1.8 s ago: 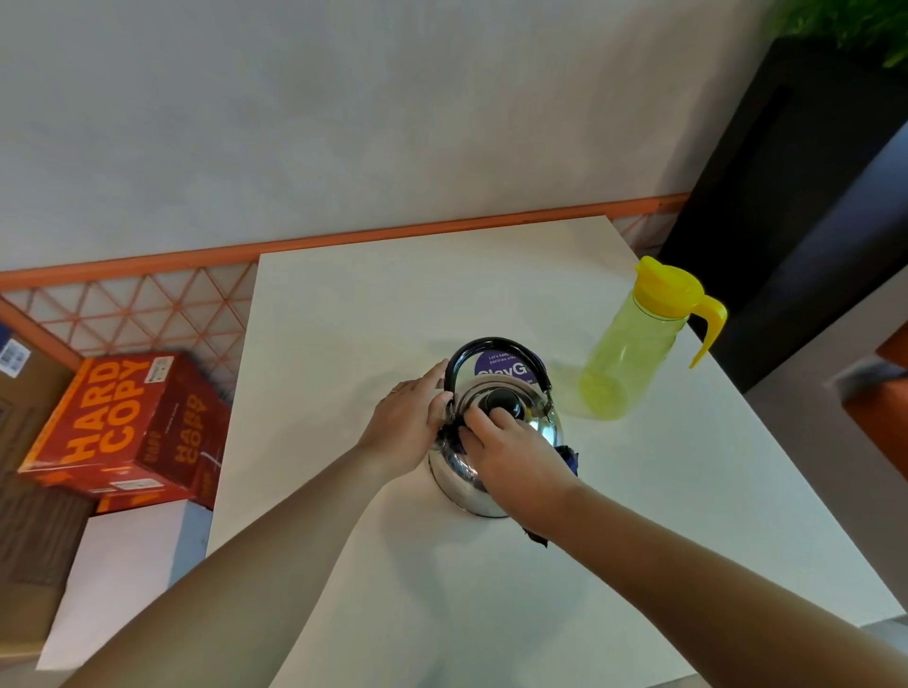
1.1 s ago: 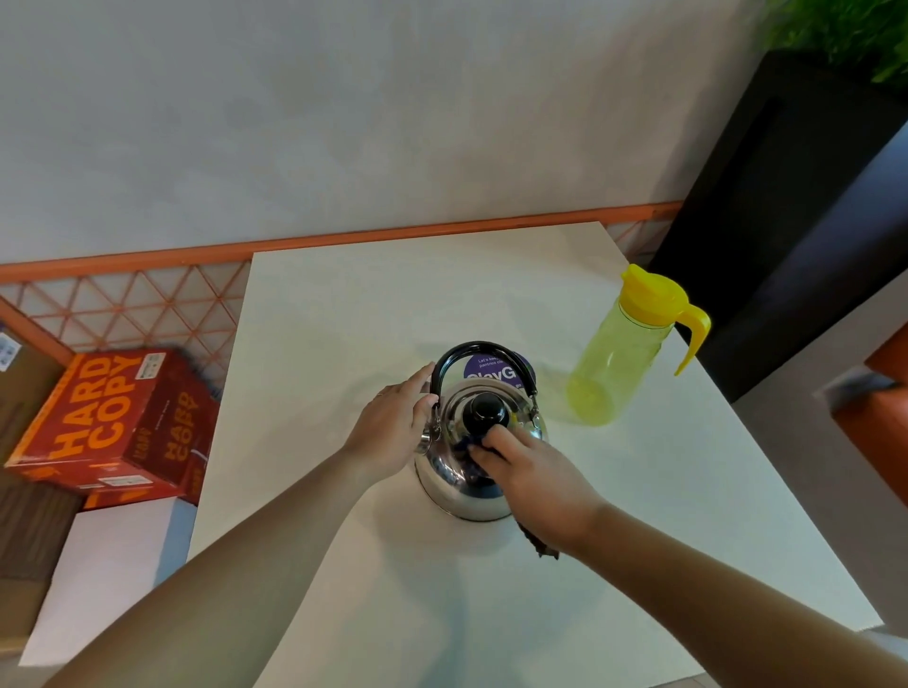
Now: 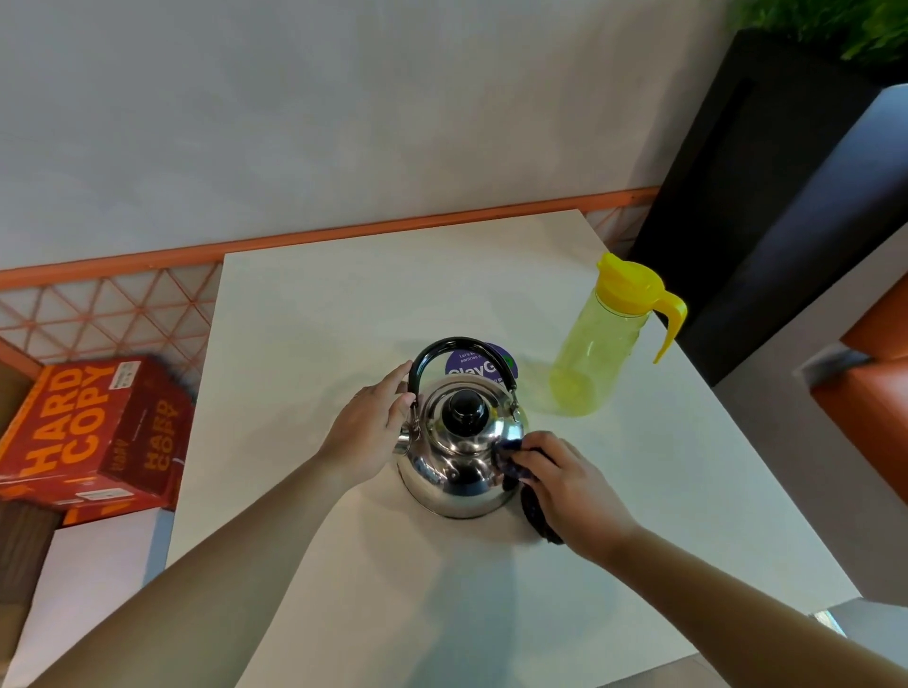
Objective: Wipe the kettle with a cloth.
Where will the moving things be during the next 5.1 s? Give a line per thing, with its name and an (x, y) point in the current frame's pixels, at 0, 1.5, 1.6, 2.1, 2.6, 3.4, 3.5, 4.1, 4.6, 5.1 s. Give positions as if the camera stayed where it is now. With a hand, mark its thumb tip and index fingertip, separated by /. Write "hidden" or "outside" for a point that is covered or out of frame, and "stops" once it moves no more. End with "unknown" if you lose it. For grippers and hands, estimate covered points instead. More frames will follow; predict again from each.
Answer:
dark blue plaid cloth: (528, 494) (540, 504) (539, 511) (535, 520) (533, 521) (510, 465) (523, 480) (526, 487) (525, 522) (515, 525)
right hand: (529, 476)/(512, 460) (543, 487)/(533, 482) (536, 499)/(529, 488) (532, 497)/(522, 492) (531, 498)/(530, 495) (507, 446)/(499, 431) (525, 461)/(515, 445) (523, 468)/(508, 443) (521, 517)/(506, 506) (507, 522)/(500, 514)

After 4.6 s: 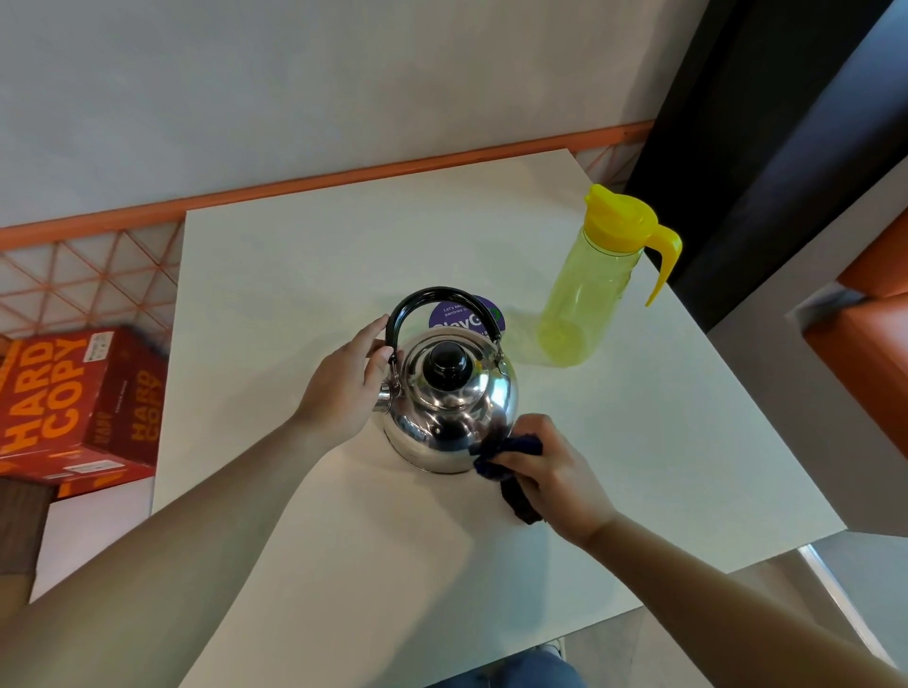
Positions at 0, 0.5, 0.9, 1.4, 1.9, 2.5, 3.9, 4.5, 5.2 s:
dark blue plaid cloth: (512, 474) (503, 478) (500, 487) (524, 451) (446, 450) (460, 429) (383, 473) (343, 481) (331, 393)
left hand: (384, 348)/(388, 315) (384, 348)/(388, 316) (385, 347)/(388, 317) (385, 348)/(387, 316) (385, 346)/(387, 315) (385, 346)/(387, 314) (377, 409)/(383, 444) (333, 417)/(341, 416) (342, 366)/(375, 372)
right hand: (508, 469)/(493, 459) (495, 475)/(488, 467) (485, 474)/(513, 470) (523, 435)/(533, 429) (449, 446)/(439, 434) (455, 410)/(450, 396) (446, 366)/(435, 346) stops

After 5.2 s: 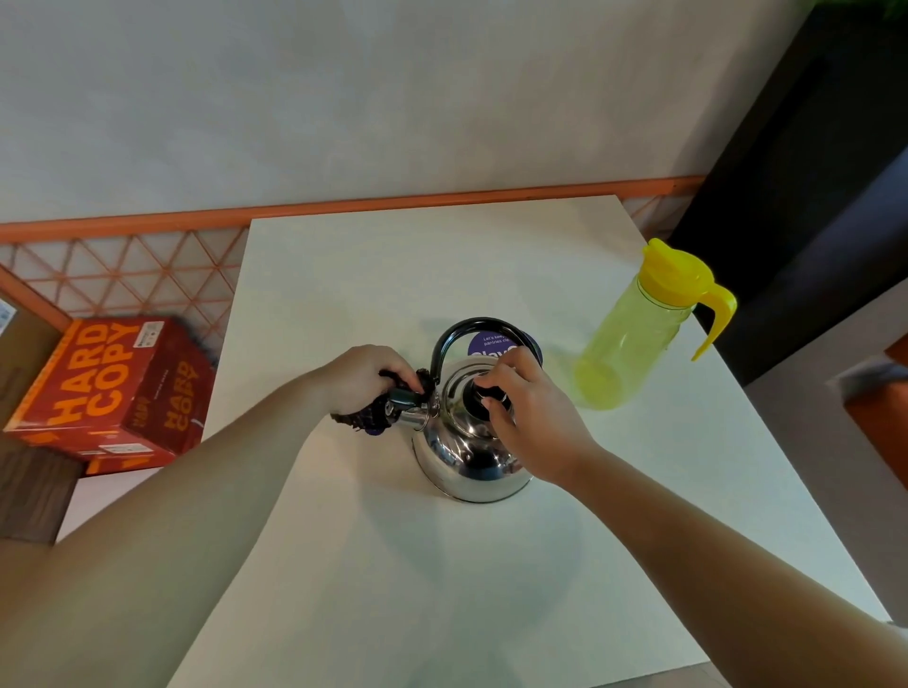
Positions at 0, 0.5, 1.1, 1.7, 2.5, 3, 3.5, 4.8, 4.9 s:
dark blue plaid cloth: (375, 409) (380, 465) (399, 482) (394, 488) (444, 547) (441, 544) (454, 479) (494, 519) (483, 539)
left hand: (387, 383)/(419, 393) (380, 428)/(391, 409) (399, 439)/(410, 433) (400, 439)/(414, 432) (491, 525)/(484, 509) (461, 515)/(456, 503) (456, 471)/(455, 451) (508, 505)/(510, 485) (483, 522)/(487, 503)
right hand: (490, 397)/(480, 378) (490, 398)/(480, 380) (491, 397)/(481, 380) (490, 398)/(481, 380) (493, 396)/(483, 380) (493, 396)/(483, 380) (492, 397)/(482, 381) (513, 387)/(481, 379) (512, 387)/(481, 379)

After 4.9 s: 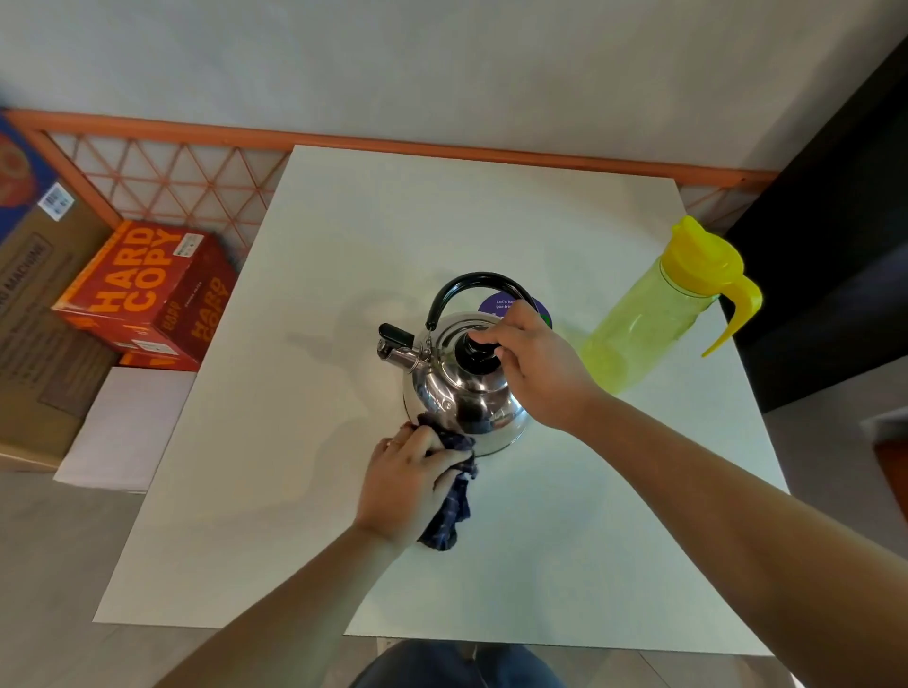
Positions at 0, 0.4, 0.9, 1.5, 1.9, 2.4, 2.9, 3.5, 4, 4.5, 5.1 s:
dark blue plaid cloth: (448, 487) (406, 462) (463, 511) (387, 448) (368, 370) (373, 350) (380, 351) (393, 331) (412, 322) (460, 315) (465, 324)
left hand: (451, 471)/(460, 455) (403, 428)/(405, 415) (480, 465)/(472, 463) (391, 398)/(398, 390) (410, 335)/(423, 322) (407, 329)/(420, 328) (409, 330)/(424, 323) (413, 323)/(424, 318) (432, 296)/(451, 304) (481, 284)/(489, 261) (501, 318)/(504, 246)

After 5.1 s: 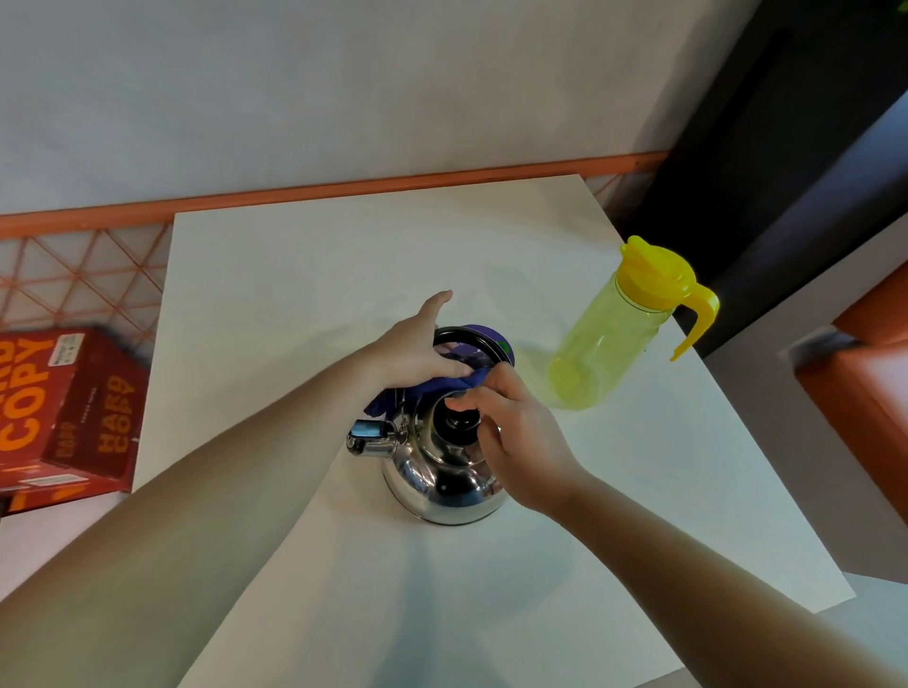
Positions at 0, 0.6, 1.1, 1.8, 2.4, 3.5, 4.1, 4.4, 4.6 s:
dark blue plaid cloth: (433, 386) (425, 388) (453, 369) (470, 365) (464, 362) (505, 382) (534, 441) (530, 457) (522, 489)
left hand: (471, 372)/(451, 291) (464, 372)/(436, 283) (472, 365)/(449, 294) (433, 337)/(444, 331) stops
right hand: (487, 414)/(452, 399) (485, 414)/(451, 401) (503, 302)/(460, 335) (453, 368)/(447, 367) (443, 348)/(434, 371) (500, 388)/(479, 373) (525, 416)/(514, 409) (525, 426)/(520, 415) (512, 469)/(524, 453)

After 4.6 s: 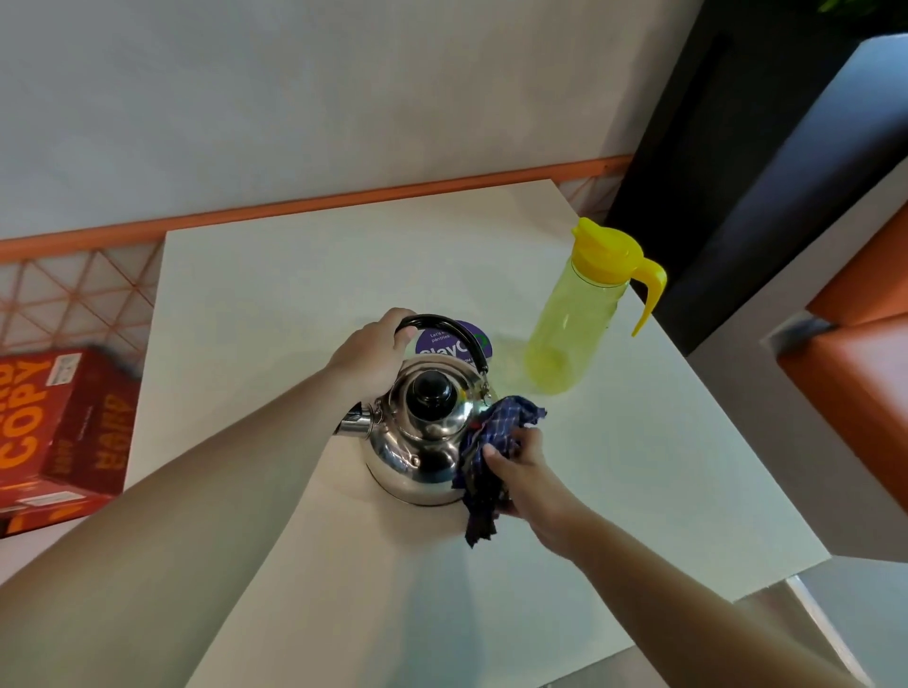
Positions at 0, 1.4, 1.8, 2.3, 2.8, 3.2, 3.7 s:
dark blue plaid cloth: (491, 457) (292, 567) (312, 569) stops
left hand: (410, 322)/(414, 319) (278, 568)/(267, 525) (304, 417)/(319, 402) (394, 363)/(371, 370) (380, 362)/(375, 356) (383, 377)/(379, 370) (392, 355)/(381, 359)
right hand: (485, 444)/(499, 432) (320, 605)/(310, 532) (473, 509)/(480, 500) (470, 360)/(470, 362) (472, 370)/(467, 323) (481, 379)/(476, 338) (465, 348)/(462, 331)

